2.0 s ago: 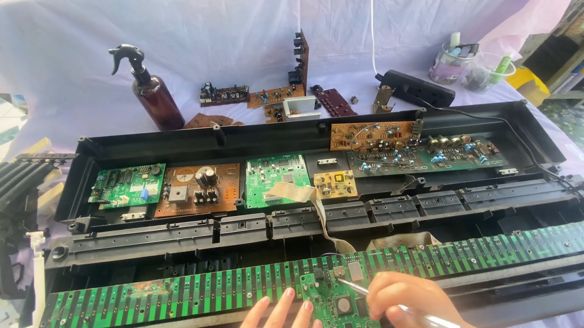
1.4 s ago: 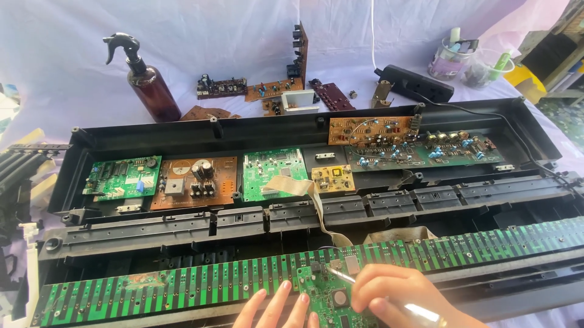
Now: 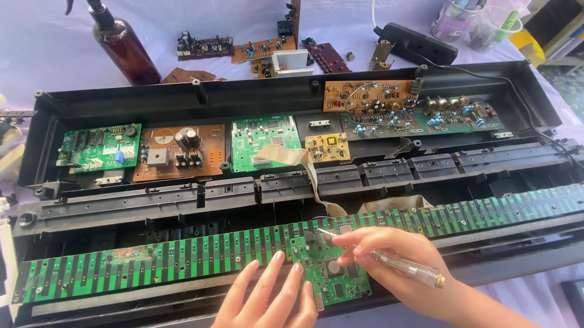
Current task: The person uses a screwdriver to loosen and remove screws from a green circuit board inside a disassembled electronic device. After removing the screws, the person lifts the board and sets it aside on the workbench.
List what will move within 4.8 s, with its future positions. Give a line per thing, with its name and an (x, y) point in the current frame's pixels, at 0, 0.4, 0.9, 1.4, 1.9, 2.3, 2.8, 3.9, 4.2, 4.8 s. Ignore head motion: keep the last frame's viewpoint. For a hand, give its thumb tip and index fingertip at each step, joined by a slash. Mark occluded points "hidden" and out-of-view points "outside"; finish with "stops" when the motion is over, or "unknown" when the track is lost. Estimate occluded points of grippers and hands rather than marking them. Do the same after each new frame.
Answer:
clear-handled tester screwdriver: (383, 257) (386, 261) (383, 263) (378, 284) (375, 292) (363, 293) (357, 287) (359, 290) stops
right hand: (363, 256)/(357, 261) (365, 264)/(358, 266) (358, 267)/(354, 271) (352, 290)/(348, 284) (351, 303)/(350, 290) (345, 301)/(342, 294) (343, 310)/(341, 294) (342, 313)/(345, 298) (343, 313)/(348, 299) (347, 314)/(350, 302)

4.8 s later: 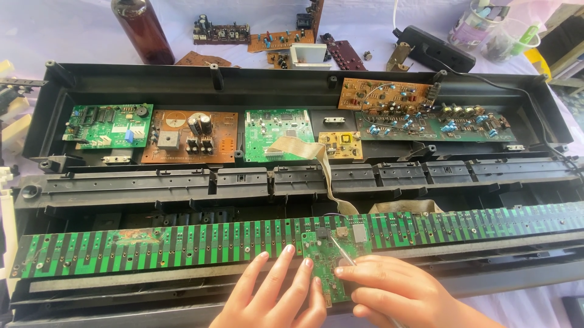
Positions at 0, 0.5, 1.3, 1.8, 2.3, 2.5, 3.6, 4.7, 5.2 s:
clear-handled tester screwdriver: (374, 292) (377, 291) (392, 292) (407, 269) (404, 279) (405, 282) (422, 279) (433, 275) (401, 288)
right hand: (358, 312)/(360, 300) (366, 308)/(362, 296) (386, 300)/(371, 293) (384, 263)/(381, 271) (380, 266)/(364, 270) (382, 268)/(370, 272) (400, 269)/(394, 293) (405, 260)/(404, 291) (371, 286)/(358, 294)

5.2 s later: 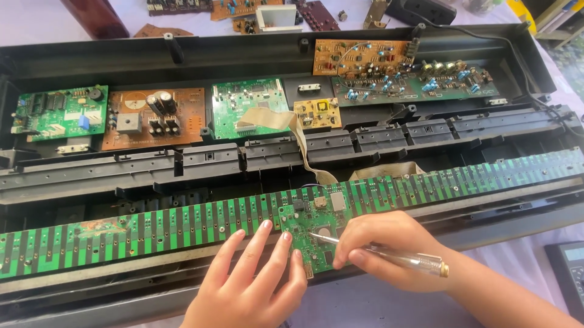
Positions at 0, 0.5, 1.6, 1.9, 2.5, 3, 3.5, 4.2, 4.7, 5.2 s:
clear-handled tester screwdriver: (381, 253) (384, 250) (383, 238) (380, 236) (384, 253) (384, 250) (385, 245) (391, 254) (398, 255) (401, 254)
left hand: (301, 263)/(296, 266) (299, 261)/(294, 266) (299, 259)/(294, 265) (300, 262)/(294, 265) (304, 280)/(295, 252) (301, 272)/(296, 253) (300, 270)/(295, 254) (300, 261)/(295, 258) stops
right hand: (349, 254)/(339, 264) (360, 254)/(345, 262) (359, 250)/(351, 241) (359, 250)/(354, 237) (366, 256)/(352, 268) (362, 256)/(356, 269) (359, 246)/(353, 256) (360, 256)/(357, 272) (367, 250)/(356, 263) (374, 246)/(365, 263)

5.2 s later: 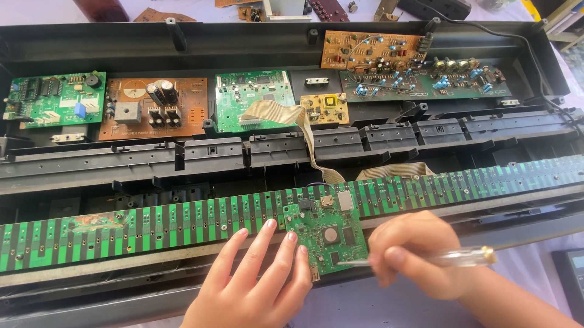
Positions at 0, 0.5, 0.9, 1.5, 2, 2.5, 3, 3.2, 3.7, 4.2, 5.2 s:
clear-handled tester screwdriver: (416, 260) (427, 247) (436, 244) (438, 252) (435, 256) (432, 257) (431, 246) (442, 247) (445, 247) (427, 249) (425, 243)
right hand: (388, 251)/(376, 268) (398, 234)/(377, 259) (406, 231)/(391, 263) (412, 251)/(390, 273) (410, 251)/(388, 284) (403, 250)/(388, 282) (411, 233)/(392, 265) (417, 233)/(406, 270) (417, 233)/(417, 269) (404, 237)/(402, 268) (412, 218)/(397, 252)

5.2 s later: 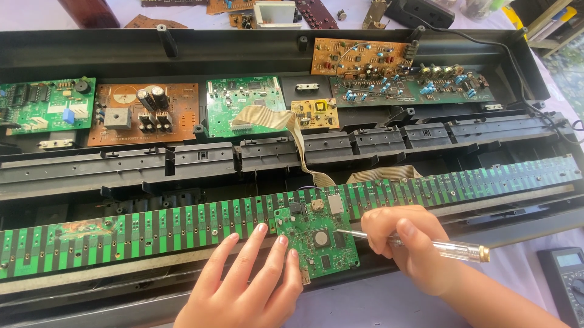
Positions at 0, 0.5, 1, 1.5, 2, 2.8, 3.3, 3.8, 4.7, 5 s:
clear-handled tester screwdriver: (412, 244) (417, 248) (421, 243) (411, 237) (425, 240) (424, 247) (409, 245) (414, 242) (383, 246) (387, 246)
right hand: (399, 220)/(386, 254) (414, 234)/(389, 265) (422, 220)/(393, 257) (403, 213)/(374, 243) (423, 216)/(391, 253) (422, 227)/(385, 248) (397, 227)/(366, 245) (403, 222)/(374, 243) (358, 245)/(345, 248) (370, 235)/(355, 250)

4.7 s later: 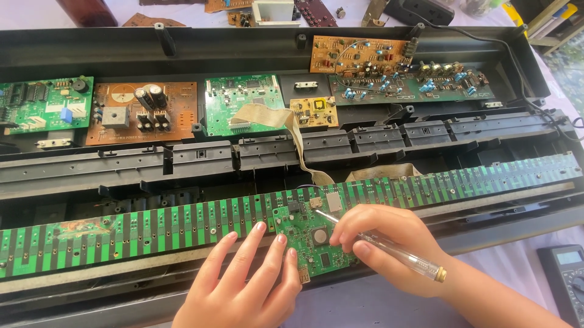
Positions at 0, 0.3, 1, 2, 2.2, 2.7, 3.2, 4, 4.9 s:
clear-handled tester screwdriver: (381, 244) (386, 244) (370, 256) (374, 241) (373, 237) (368, 241) (366, 243) (348, 257) (352, 255)
right hand: (356, 242)/(344, 246) (368, 233)/(353, 248) (354, 266)/(336, 268) (347, 238)/(346, 225) (345, 237)/(345, 237) (353, 237)/(339, 240) (350, 247)/(335, 242) (332, 268)/(322, 261) (339, 257)/(330, 256)

